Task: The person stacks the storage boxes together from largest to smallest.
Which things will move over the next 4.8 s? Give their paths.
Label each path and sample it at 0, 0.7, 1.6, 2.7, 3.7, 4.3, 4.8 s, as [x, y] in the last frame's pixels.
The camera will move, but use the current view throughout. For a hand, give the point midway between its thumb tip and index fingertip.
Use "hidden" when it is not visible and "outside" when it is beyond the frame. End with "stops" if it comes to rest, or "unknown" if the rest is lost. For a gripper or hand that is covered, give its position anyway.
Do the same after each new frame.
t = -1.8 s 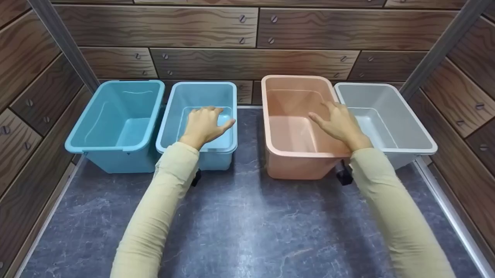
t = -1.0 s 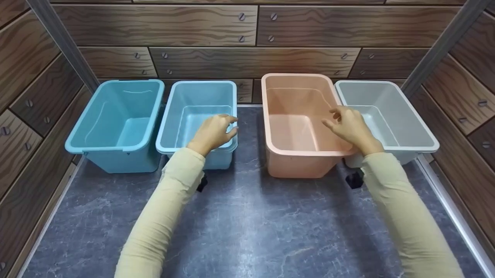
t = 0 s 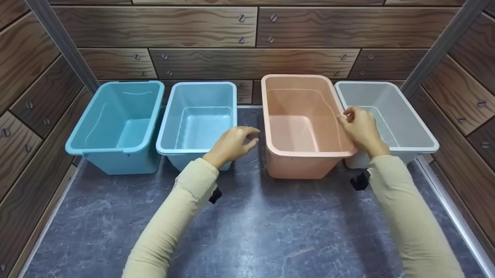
left hand: [265, 140] [270, 141] [275, 141] [276, 142] [272, 146] [271, 138] [272, 139]
right hand: [346, 120] [350, 123] [349, 127] [348, 129] [344, 129] stops

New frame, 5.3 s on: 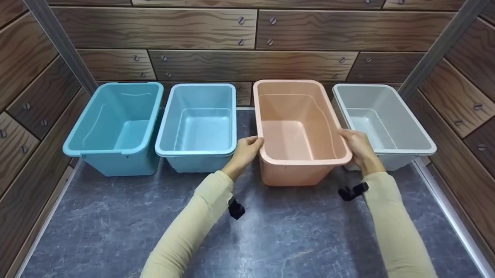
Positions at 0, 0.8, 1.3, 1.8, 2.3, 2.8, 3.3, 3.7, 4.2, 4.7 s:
peach plastic storage box: [297, 131] [295, 133] [293, 135] [291, 136] [289, 137] [286, 138] [284, 139] [285, 140] stops
left hand: [270, 142] [267, 144] [264, 145] [262, 147] [259, 149] [256, 150] [253, 151] [254, 152] [254, 153] [252, 156]
right hand: [340, 134] [338, 137] [336, 138] [333, 140] [331, 141] [328, 143] [328, 143] [327, 144] [326, 144] [326, 148]

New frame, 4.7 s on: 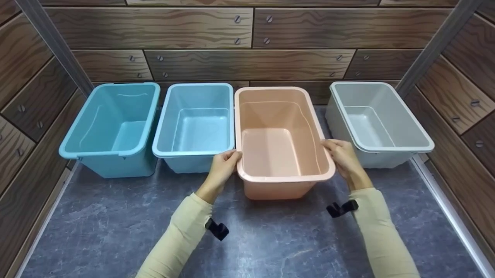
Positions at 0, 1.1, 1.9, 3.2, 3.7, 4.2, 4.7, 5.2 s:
peach plastic storage box: [280, 142] [280, 146] [280, 148] [279, 155] [279, 157] stops
left hand: [250, 155] [245, 156] [245, 160] [242, 168] [242, 171] [242, 173] stops
right hand: [324, 146] [324, 142] [323, 146] [323, 154] [324, 156] stops

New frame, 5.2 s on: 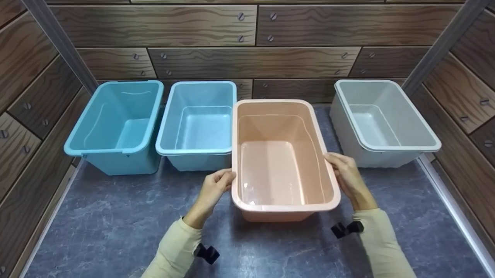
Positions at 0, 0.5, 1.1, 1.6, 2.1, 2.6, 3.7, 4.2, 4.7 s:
left hand: [244, 174] [239, 171] [233, 167] [222, 162] [215, 161] [205, 163] [182, 163] [172, 163] [169, 160]
right hand: [327, 158] [327, 157] [329, 153] [334, 148] [335, 141] [324, 134] [306, 125] [296, 127] [286, 128]

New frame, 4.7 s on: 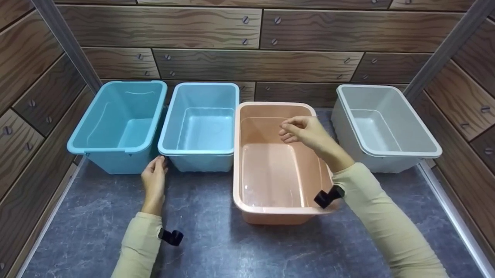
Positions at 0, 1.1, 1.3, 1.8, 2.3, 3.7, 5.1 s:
light blue plastic storage box: [201, 127] [201, 127] [201, 127] [201, 126] [201, 127] [196, 128] [191, 127]
left hand: [171, 160] [176, 154] [176, 151] [174, 149] [174, 148] [170, 155] [163, 156]
right hand: [288, 131] [279, 133] [277, 134] [270, 138] [268, 140] [256, 150] [249, 147]

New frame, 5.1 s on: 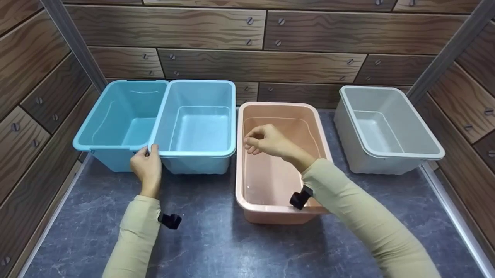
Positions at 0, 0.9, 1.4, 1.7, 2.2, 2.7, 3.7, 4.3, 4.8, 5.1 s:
left hand: [167, 154] [162, 149] [163, 151] [163, 149] [159, 147] [160, 145] [162, 134] stops
right hand: [252, 146] [248, 143] [245, 140] [245, 137] [242, 135] [239, 135] [248, 133] [245, 135] [243, 130] [243, 129]

